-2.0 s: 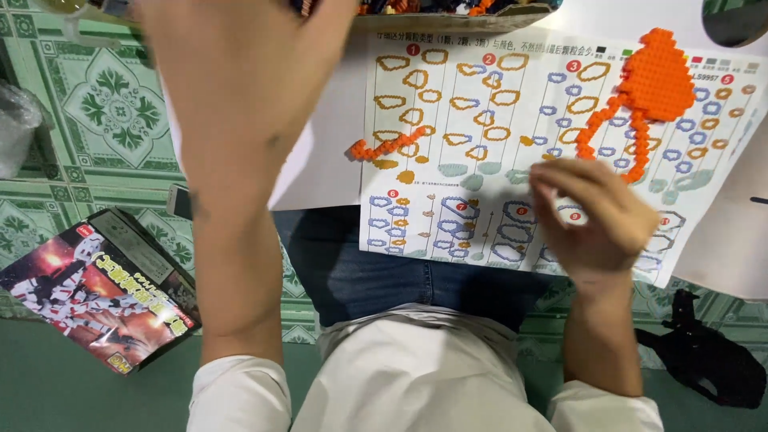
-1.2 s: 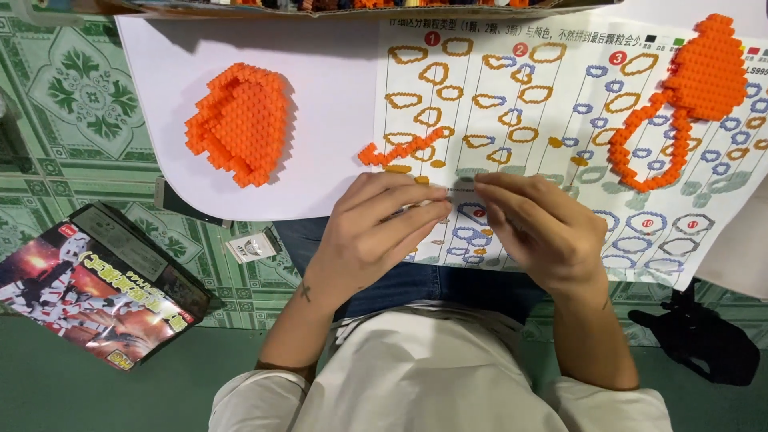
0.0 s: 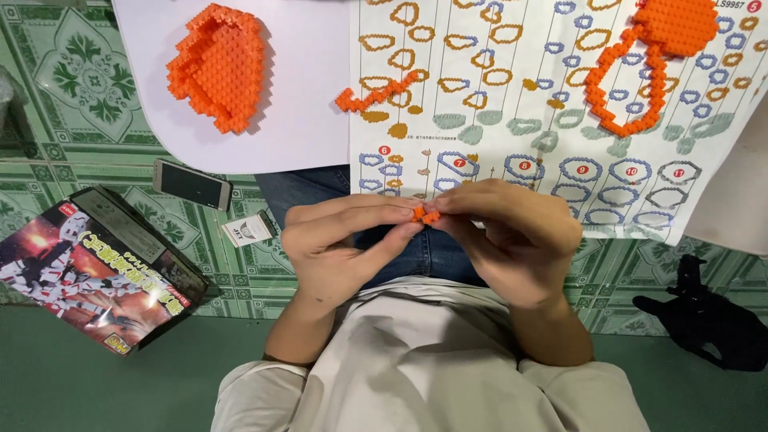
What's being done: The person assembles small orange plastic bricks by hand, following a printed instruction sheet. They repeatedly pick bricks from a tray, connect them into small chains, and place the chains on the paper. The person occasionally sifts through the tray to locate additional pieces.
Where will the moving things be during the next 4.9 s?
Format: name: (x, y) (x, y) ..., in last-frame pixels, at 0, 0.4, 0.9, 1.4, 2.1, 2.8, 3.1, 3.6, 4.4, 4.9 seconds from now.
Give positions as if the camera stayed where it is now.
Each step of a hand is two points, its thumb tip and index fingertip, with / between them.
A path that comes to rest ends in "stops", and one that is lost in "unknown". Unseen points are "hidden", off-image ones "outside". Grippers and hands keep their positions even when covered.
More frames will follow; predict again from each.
small orange brick: (418, 214) (422, 226) (419, 235) (420, 230) (417, 185) hidden hidden hidden hidden hidden
small orange brick: (431, 217) (433, 229) (429, 236) (424, 232) (420, 185) (445, 132) (445, 97) (442, 91) (412, 95) (411, 97)
left hand: (421, 224)/(410, 219) (424, 234)/(415, 233) (418, 240)/(411, 241) (420, 235)/(414, 234) (411, 195)/(414, 186) (399, 116)/(393, 98) (397, 89)/(395, 72) (394, 100)/(394, 95) (391, 104)/(394, 94) (388, 104)/(391, 97)
right hand: (443, 213)/(443, 214) (444, 222)/(443, 226) (437, 233)/(436, 232) (431, 232)/(429, 234) (437, 179)/(429, 193) (449, 136)/(449, 115) (447, 117)/(440, 103) (451, 104)/(449, 96) (418, 100)/(415, 96) (418, 106)/(417, 99)

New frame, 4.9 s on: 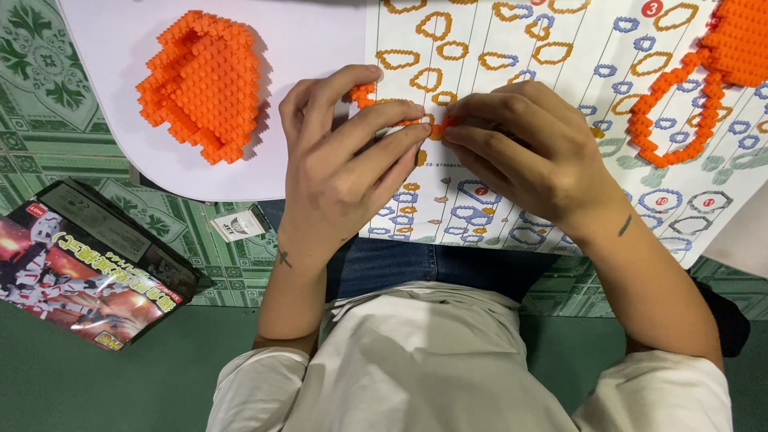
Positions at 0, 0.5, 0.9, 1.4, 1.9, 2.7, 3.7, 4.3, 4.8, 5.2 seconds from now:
short zigzag chain of orange bricks: (398, 118) (399, 119) (398, 120) (395, 117) (395, 124) (413, 111) (412, 112) (412, 109) (413, 103) (415, 104)
left hand: (419, 136)/(423, 130) (419, 137)/(425, 129) (418, 136)/(423, 131) (423, 147)/(422, 132) (416, 146)/(418, 136) (381, 138)/(376, 118) (378, 131)/(377, 110) (380, 128)/(378, 107) (375, 134)/(400, 77) (376, 136)/(408, 67)
right hand: (450, 133)/(452, 130) (452, 133)/(447, 129) (456, 134)/(450, 128) (449, 139)/(459, 137) (455, 162)/(436, 145) (465, 112)/(457, 100) (472, 118)/(457, 88) (470, 103)/(464, 93) (467, 107)/(458, 79) (465, 118)/(460, 87)

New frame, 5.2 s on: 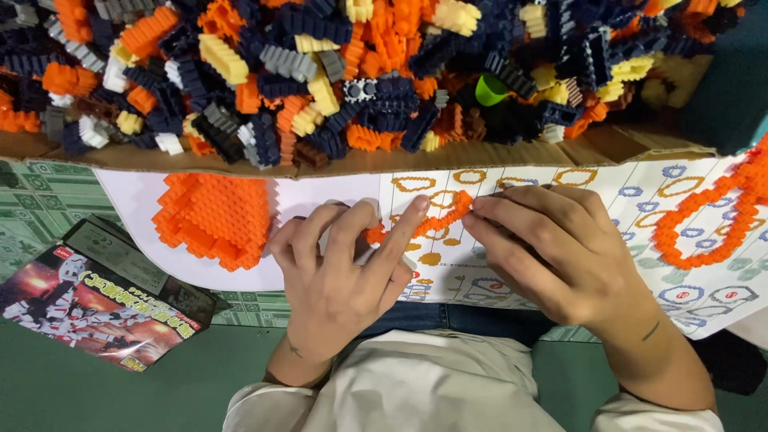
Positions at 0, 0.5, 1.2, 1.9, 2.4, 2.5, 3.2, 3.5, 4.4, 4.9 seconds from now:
short zigzag chain of orange bricks: (425, 226) (423, 226) (425, 231) (433, 298) stops
left hand: (386, 245)/(418, 195) (386, 245)/(416, 192) (390, 249)/(419, 202) (386, 309)/(391, 297) (274, 313)/(264, 311) (238, 302)/(216, 292) (175, 180)/(137, 146) unknown
right hand: (475, 246)/(470, 219) (475, 234)/(468, 215) (482, 235)/(468, 220) (632, 282)/(635, 282) (436, 182)/(458, 127) (474, 175)/(508, 159) (534, 194)/(525, 171) (561, 199)/(545, 173) (277, 237)/(301, 162) (303, 251)/(302, 203)

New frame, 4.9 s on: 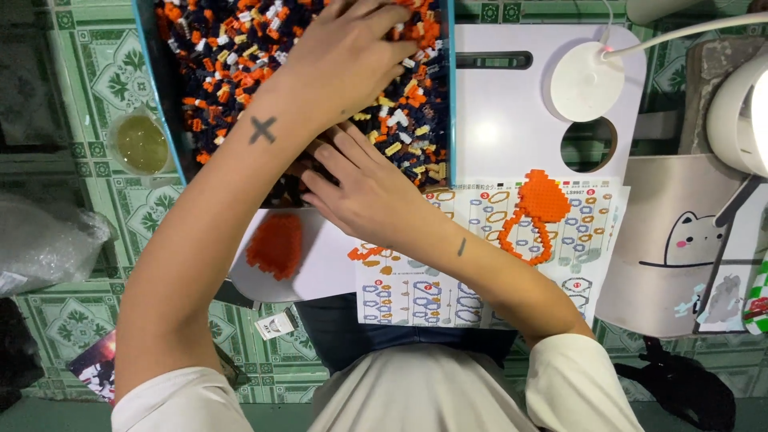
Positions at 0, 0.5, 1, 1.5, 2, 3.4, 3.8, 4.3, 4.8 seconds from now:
left hand: (396, 62)/(406, 45) (312, 77)/(326, 59) (288, 98)/(306, 66) (300, 92)/(293, 92) (284, 102)/(264, 61) (376, 133)/(388, 102) (321, 136)/(333, 96) (283, 126)/(289, 86) (304, 157)/(312, 118)
right hand: (307, 191)/(309, 170) (387, 121)/(383, 115) (412, 21)/(417, 16) (423, 58)/(429, 51) (405, 56)/(401, 40) (455, 166)/(449, 160) (433, 166)/(431, 158) (365, 170)/(347, 149) (372, 161)/(355, 128)

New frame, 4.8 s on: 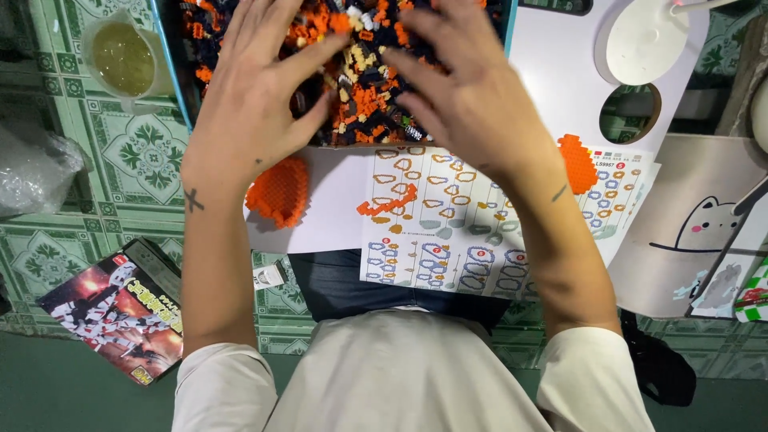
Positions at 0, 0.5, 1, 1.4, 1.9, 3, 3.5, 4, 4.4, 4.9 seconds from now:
left hand: (326, 87)/(341, 36) (339, 69)/(354, 6) (307, 84)/(282, 21) (349, 111)/(327, 63) (411, 116)/(378, 58) (259, 194)/(258, 193) (239, 193)/(241, 193) (237, 195)/(235, 191) (228, 192)/(229, 186) (251, 128)/(245, 100)
right hand: (405, 97)/(391, 53) (393, 87)/(389, 55) (424, 58)/(414, 33) (396, 27)/outside (354, 31)/(319, 6) (258, 99)/(258, 88) (241, 76)/(228, 68) (282, 96)/(256, 74) (338, 55)/(310, 34) (299, 91)/(282, 70)

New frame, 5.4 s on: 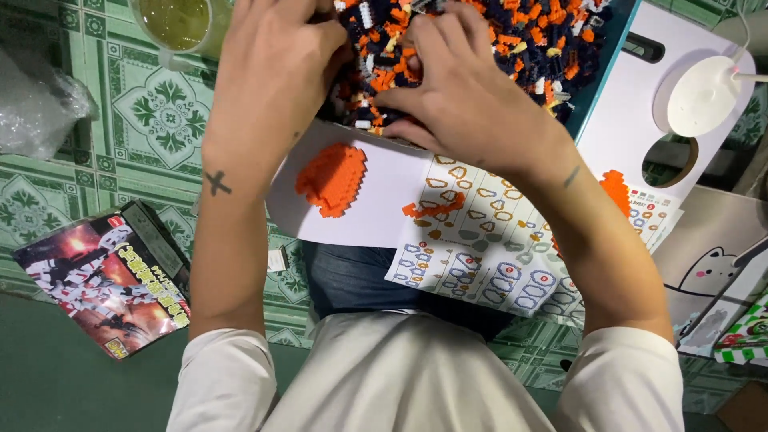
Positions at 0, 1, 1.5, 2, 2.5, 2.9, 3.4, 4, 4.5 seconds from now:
short zigzag chain of orange bricks: (436, 209) (436, 209) (436, 209) (436, 209) (455, 209) (451, 220) stops
left hand: (344, 47)/(338, 48) (341, 75)/(330, 69) (320, 110)/(317, 96) (414, 233)/(418, 224) (456, 219)/(463, 205) (458, 226)/(464, 218) (454, 223)/(458, 217) stops
right hand: (388, 131)/(386, 94) (399, 96)/(404, 88) (393, 80)/(395, 72) (476, 145)/(486, 136) (495, 226)/(499, 223) (488, 223)/(494, 220) (494, 234)/(501, 225) (509, 225)/(513, 216) (501, 225)/(509, 209)

